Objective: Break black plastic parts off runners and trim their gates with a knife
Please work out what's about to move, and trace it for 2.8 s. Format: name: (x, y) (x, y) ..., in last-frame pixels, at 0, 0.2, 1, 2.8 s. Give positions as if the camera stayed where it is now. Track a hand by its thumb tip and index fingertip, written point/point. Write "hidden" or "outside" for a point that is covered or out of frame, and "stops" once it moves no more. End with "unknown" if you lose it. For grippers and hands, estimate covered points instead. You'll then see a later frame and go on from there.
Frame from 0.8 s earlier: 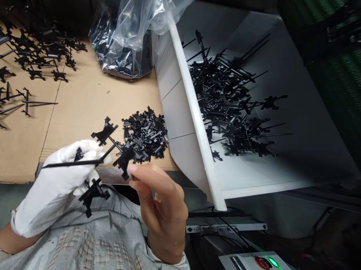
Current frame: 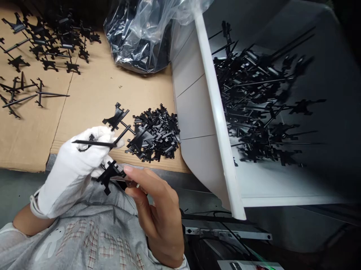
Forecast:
black plastic runner with molded parts: (113, 146) (114, 147) (115, 137) (96, 152)
small metal trimming knife: (124, 182) (124, 182) (119, 185) (113, 172)
left hand: (121, 141)/(114, 136) (121, 140)/(115, 135) (119, 132)/(106, 125) (97, 149)/(101, 149)
right hand: (126, 187)/(116, 168) (126, 185)/(114, 169) (119, 189)/(107, 178) (99, 155)/(79, 160)

